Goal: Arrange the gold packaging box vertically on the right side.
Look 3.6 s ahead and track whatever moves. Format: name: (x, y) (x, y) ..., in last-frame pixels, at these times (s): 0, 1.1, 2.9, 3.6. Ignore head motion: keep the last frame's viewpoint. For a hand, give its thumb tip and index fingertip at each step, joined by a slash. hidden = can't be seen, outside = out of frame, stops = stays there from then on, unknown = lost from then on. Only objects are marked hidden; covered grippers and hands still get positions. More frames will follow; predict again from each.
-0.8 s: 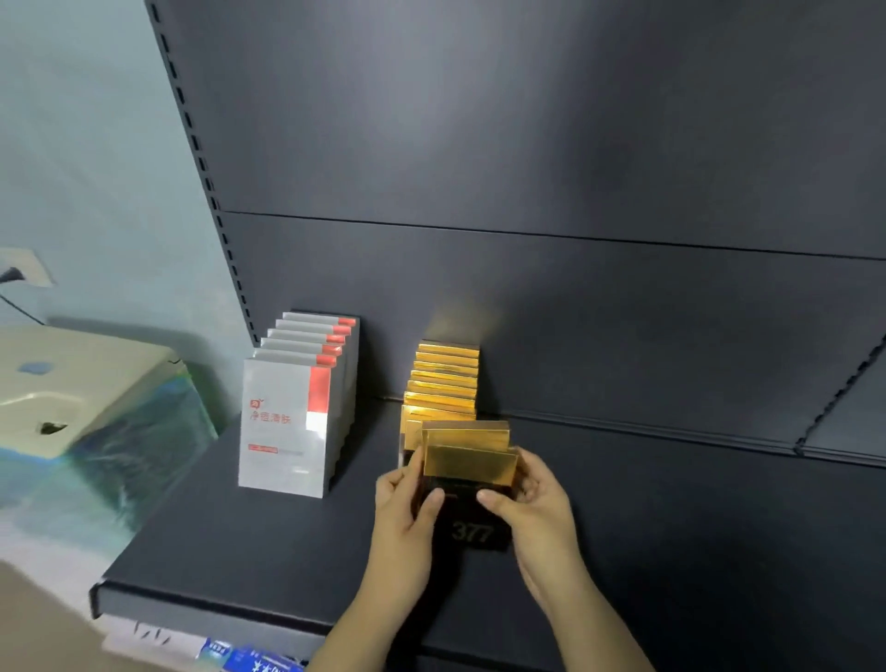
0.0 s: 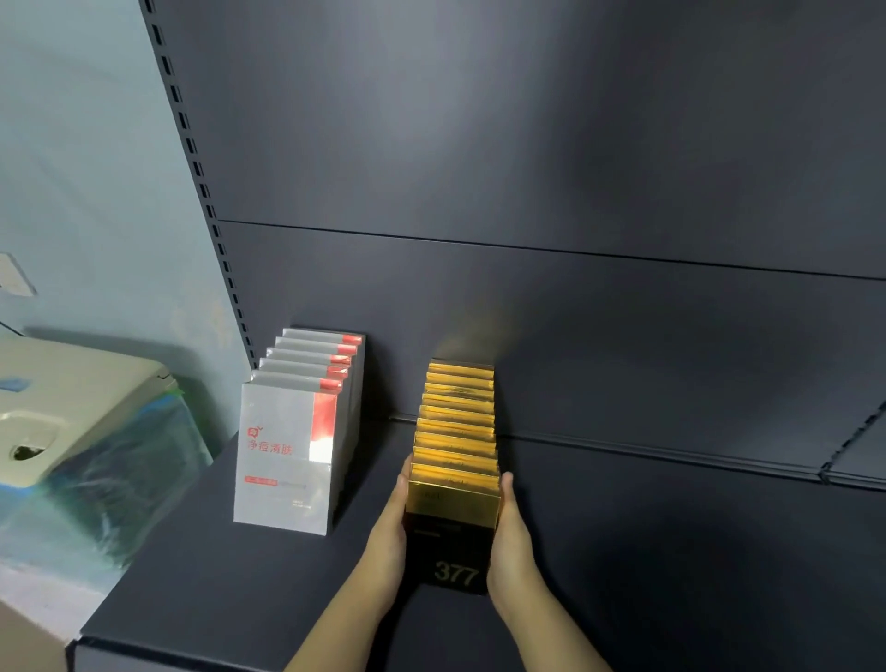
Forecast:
left hand: (407, 477)/(439, 467) (414, 440)/(447, 449) (202, 432)/(227, 432) (246, 383)/(295, 401)
right hand: (502, 473)/(461, 485) (499, 448)/(465, 449) (336, 442)/(321, 443) (325, 404)/(327, 403)

